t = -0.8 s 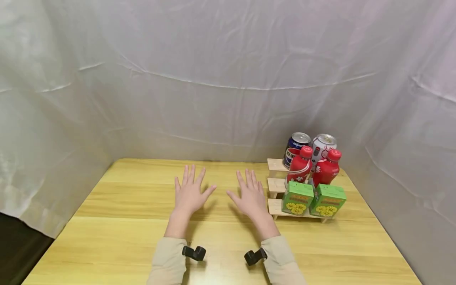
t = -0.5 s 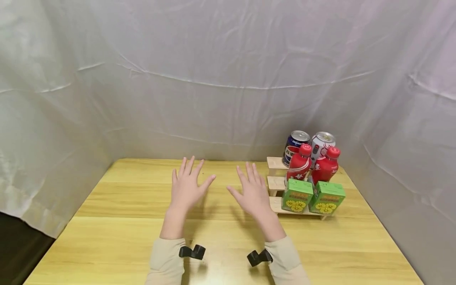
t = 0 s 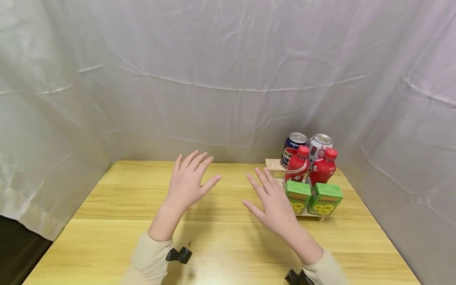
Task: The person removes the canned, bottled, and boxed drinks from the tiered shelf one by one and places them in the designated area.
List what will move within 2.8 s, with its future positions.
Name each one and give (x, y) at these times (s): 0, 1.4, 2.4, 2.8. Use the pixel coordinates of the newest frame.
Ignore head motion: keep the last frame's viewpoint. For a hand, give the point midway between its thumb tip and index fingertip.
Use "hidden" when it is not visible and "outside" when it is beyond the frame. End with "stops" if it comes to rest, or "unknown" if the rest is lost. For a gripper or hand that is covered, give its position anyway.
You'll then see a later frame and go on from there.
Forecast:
left hand: (218, 168) (275, 159) (282, 143) (289, 143)
right hand: (247, 188) (341, 205) (330, 226) (331, 227)

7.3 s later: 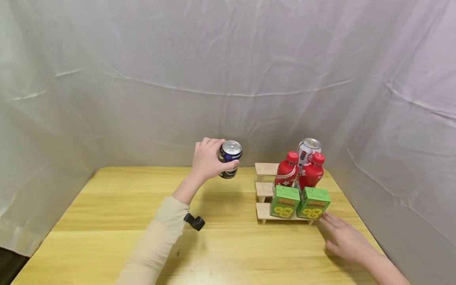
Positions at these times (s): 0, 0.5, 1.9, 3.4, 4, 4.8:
dark blue Pepsi can: (229, 159) (201, 168) (165, 180) (164, 185) stops
left hand: (233, 153) (203, 160) (163, 173) (164, 169) (191, 163) (239, 150)

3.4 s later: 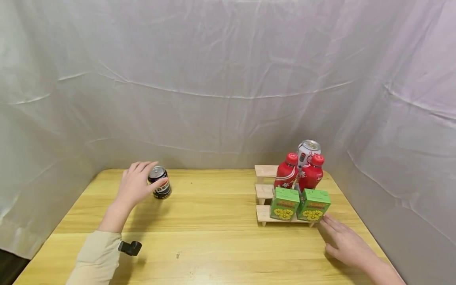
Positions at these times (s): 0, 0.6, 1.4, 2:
left hand: (164, 171) (190, 165) (238, 152) (268, 141)

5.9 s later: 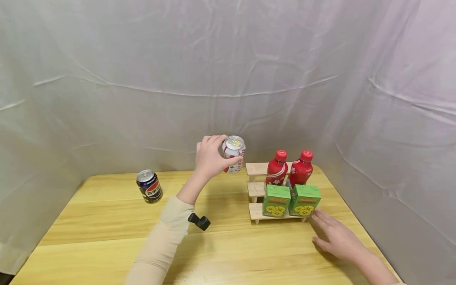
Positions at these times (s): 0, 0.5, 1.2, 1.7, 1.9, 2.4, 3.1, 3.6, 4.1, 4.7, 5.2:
silver Coca-Cola can: (233, 154) (213, 169) (200, 183) (192, 186) (190, 187) (188, 185) stops
left hand: (236, 148) (217, 161) (203, 175) (197, 179) (195, 180) (191, 178) (188, 175) (201, 167) (230, 167) (265, 168) (279, 168)

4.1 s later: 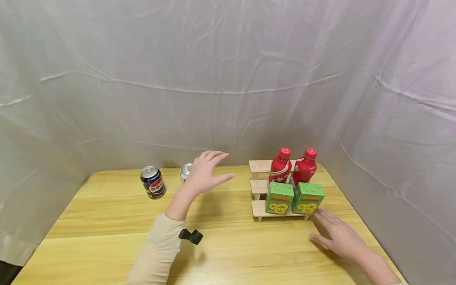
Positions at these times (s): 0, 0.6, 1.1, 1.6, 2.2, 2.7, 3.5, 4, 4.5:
red drink bottle: (280, 167) (280, 167) (280, 167) (280, 167) (272, 166) (260, 164) (243, 176) (228, 188) (213, 198)
left hand: (233, 164) (268, 165) (283, 166) (283, 167) (275, 165) (264, 161) (246, 173) (232, 186) (216, 195)

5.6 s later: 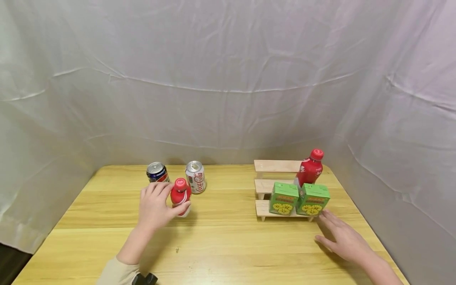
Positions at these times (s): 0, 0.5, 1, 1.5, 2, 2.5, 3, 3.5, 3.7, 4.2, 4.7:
red drink bottle: (181, 197) (168, 195) (156, 195) (153, 195) (151, 194) stops
left hand: (184, 195) (169, 192) (158, 191) (155, 191) (151, 191) (148, 189) (150, 181) (179, 188) (194, 189) (227, 189) (254, 184)

